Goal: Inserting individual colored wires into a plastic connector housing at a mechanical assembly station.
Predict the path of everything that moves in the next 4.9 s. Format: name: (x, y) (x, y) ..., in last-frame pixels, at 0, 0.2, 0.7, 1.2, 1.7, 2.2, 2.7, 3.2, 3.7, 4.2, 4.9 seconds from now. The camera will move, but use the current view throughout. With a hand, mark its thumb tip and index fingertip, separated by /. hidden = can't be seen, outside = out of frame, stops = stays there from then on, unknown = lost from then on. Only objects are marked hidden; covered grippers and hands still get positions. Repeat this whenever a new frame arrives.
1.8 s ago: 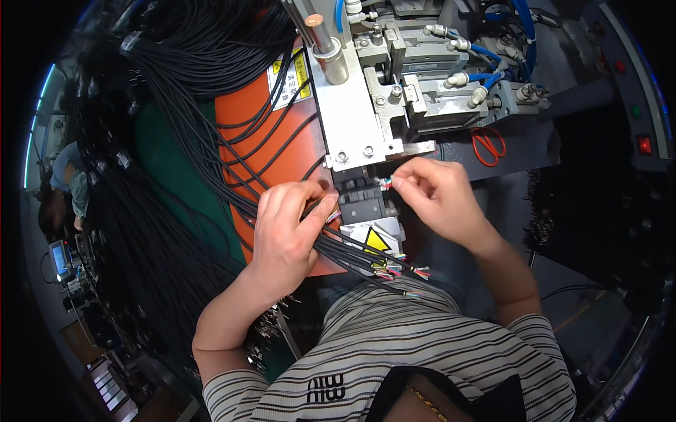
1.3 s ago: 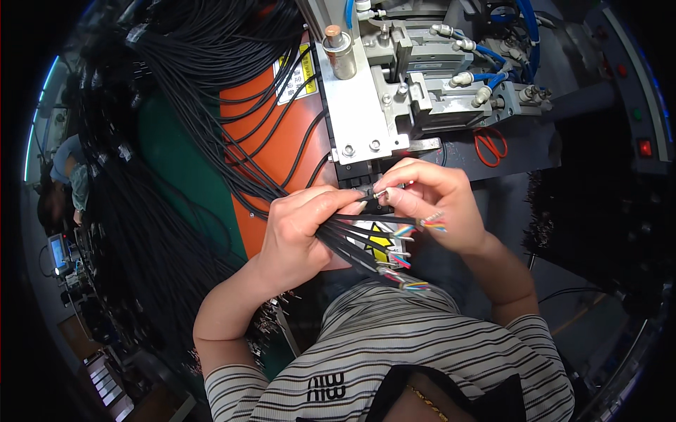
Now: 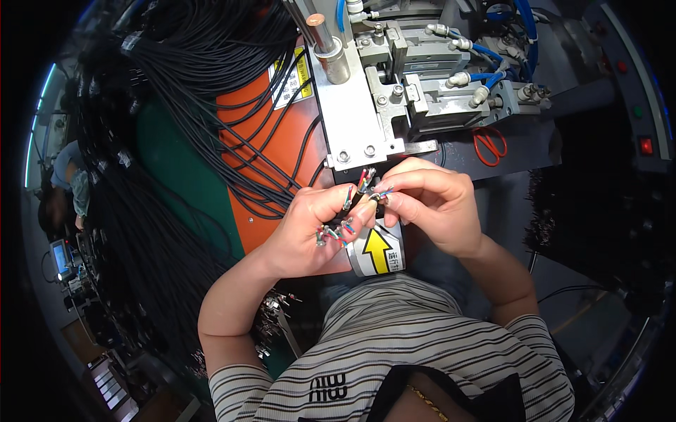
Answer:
bunch of black cables with colored wire ends: (277, 198) (276, 198) (277, 198) (276, 198) (277, 200) (279, 201) (280, 200) (279, 199) (278, 199) (255, 199) (273, 197)
left hand: (365, 232)/(357, 224) (363, 206)/(362, 221) (371, 223)/(363, 216) (368, 204)/(360, 227) (359, 229)/(369, 206) (355, 223)/(376, 186) (365, 230)/(386, 187) (366, 223)/(386, 185) (365, 224)/(387, 185) (323, 211)/(335, 184) (373, 209)/(379, 186)
right hand: (389, 207)/(376, 186) (384, 201)/(380, 178) (389, 199)/(372, 189) (388, 196)/(376, 186) (395, 196)/(394, 191) (399, 191)/(402, 188) (398, 189)/(401, 186) (400, 182)/(400, 176) (396, 185)/(396, 181) (402, 214)/(392, 193) (401, 187)/(386, 182)

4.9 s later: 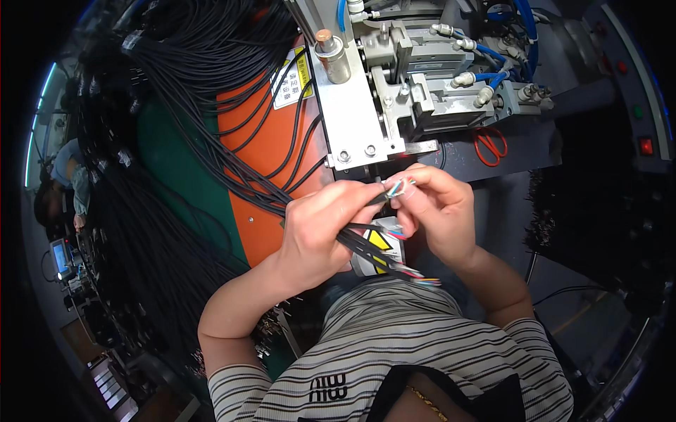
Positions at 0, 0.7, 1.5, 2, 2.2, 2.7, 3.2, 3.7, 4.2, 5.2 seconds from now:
bunch of black cables with colored wire ends: (272, 197) (277, 201) (277, 198) (277, 200) (277, 199) (278, 199) (277, 199) (258, 196) (273, 193) (274, 194)
left hand: (373, 208)/(379, 186) (364, 225)/(384, 198) (381, 225)/(377, 211) (360, 224)/(374, 197) (357, 226)/(375, 186) (364, 225)/(383, 189) (361, 223)/(378, 189) (332, 212)/(339, 182) (372, 224)/(374, 201) (374, 211)/(371, 207)
right hand: (401, 187)/(386, 182) (400, 202)/(389, 191) (396, 201)/(380, 192) (396, 196)/(402, 193) (398, 192)/(401, 187) (399, 190)/(399, 184) (397, 186)/(400, 185) (391, 221)/(384, 202) (413, 188)/(387, 195) (401, 194)/(378, 189)

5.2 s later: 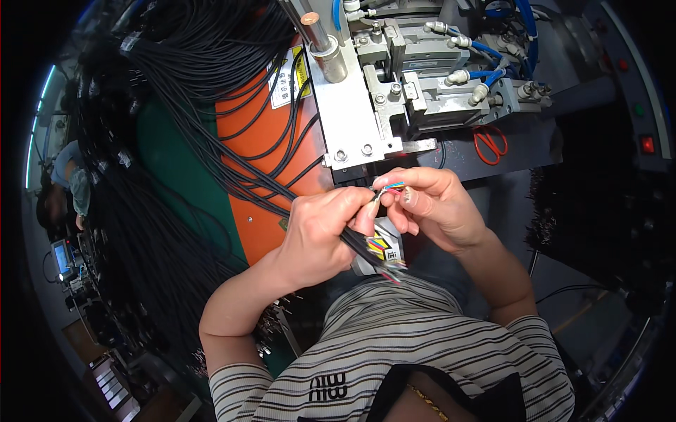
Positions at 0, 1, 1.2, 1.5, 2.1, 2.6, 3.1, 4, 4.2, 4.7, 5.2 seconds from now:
bunch of black cables with colored wire ends: (272, 194) (274, 199) (273, 198) (274, 198) (277, 197) (275, 195) (274, 194) (269, 193) (256, 194) (266, 198) (274, 197)
left hand: (373, 210)/(370, 207) (366, 227)/(360, 227) (372, 234)/(365, 230) (361, 216)/(370, 201) (359, 223)/(379, 187) (366, 217)/(384, 184) (359, 220)/(380, 187) (347, 214)/(368, 185) (327, 208)/(339, 184) (365, 219)/(367, 199) (372, 214)/(377, 198)
right hand: (400, 194)/(377, 188) (394, 197)/(384, 191) (392, 205)/(384, 199) (397, 190)/(398, 186) (396, 189)/(398, 185) (398, 184)/(401, 182) (398, 182)/(397, 173) (395, 186)/(399, 183) (395, 188)/(399, 183) (387, 205)/(381, 191) (399, 194)/(389, 188)

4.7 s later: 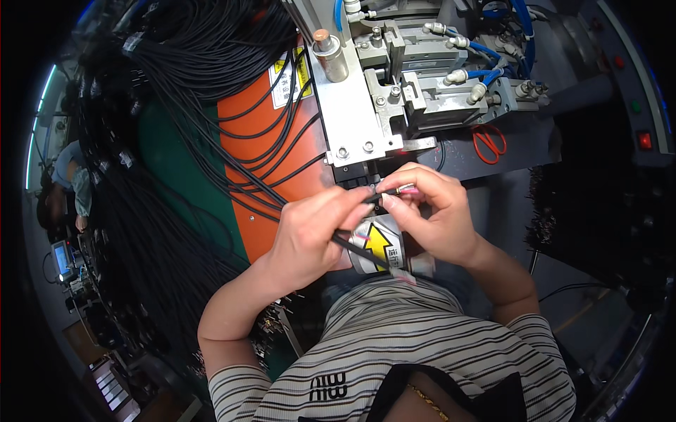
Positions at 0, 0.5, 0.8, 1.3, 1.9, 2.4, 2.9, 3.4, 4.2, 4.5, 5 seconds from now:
left hand: (366, 218)/(367, 197) (372, 213)/(377, 197) (381, 210)/(371, 209) (376, 208)/(371, 201) (376, 224)/(375, 214) (347, 228)/(369, 190) (353, 225)/(378, 187) (356, 234)/(385, 185) (329, 216)/(342, 192) (347, 202)/(351, 185) (367, 211)/(376, 193)
right hand: (388, 204)/(381, 190) (399, 192)/(389, 186) (380, 210)/(378, 176) (403, 185)/(374, 181) (392, 191)/(380, 184) (398, 193)/(403, 191) (398, 189)/(401, 186) (400, 189)/(402, 183) (394, 183)/(397, 175) (373, 216)/(365, 202) (400, 183)/(387, 184)

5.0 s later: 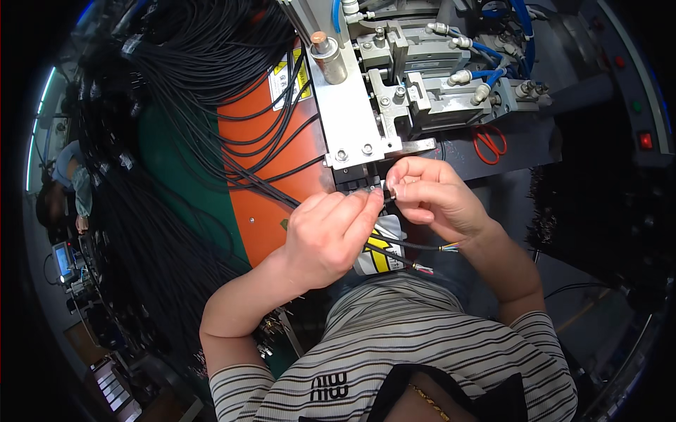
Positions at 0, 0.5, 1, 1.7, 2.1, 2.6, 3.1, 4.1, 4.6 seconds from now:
bunch of black cables with colored wire ends: (275, 194) (275, 194) (276, 191) (277, 190) (278, 189) (277, 195) (279, 195) (252, 203) (275, 200)
left hand: (367, 212)/(376, 194) (375, 205)/(371, 201) (375, 215)/(374, 214) (369, 211)/(368, 225) (373, 211)/(370, 224) (364, 210)/(369, 195) (356, 225)/(381, 185) (324, 203)/(331, 180) (370, 212)/(368, 200)
right hand: (400, 183)/(387, 184) (395, 209)/(385, 176) (397, 197)/(382, 188) (396, 199)/(382, 197) (398, 202)/(386, 199) (394, 191)/(399, 189) (398, 189)/(401, 187) (404, 199)/(399, 187) (403, 185)/(379, 183)

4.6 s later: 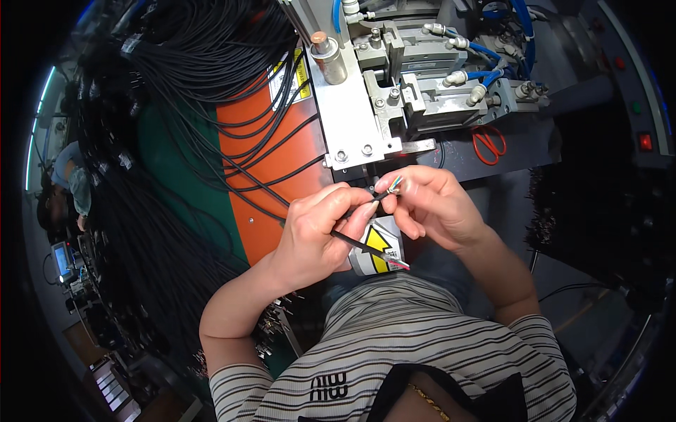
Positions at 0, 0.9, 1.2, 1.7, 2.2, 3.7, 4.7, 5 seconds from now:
bunch of black cables with colored wire ends: (275, 200) (274, 199) (275, 198) (277, 193) (277, 192) (281, 199) (254, 203) (268, 211)
left hand: (370, 212)/(368, 201) (375, 208)/(369, 206) (373, 210)/(372, 208) (372, 222)/(371, 236) (370, 208)/(370, 232) (361, 221)/(379, 189) (318, 193)/(324, 177) (359, 220)/(364, 202)
right hand: (403, 186)/(379, 183) (398, 186)/(374, 188) (398, 191)/(376, 188) (395, 206)/(380, 203) (395, 196)/(381, 193) (396, 191)/(401, 190) (398, 219)/(389, 203) (391, 200)/(376, 190)

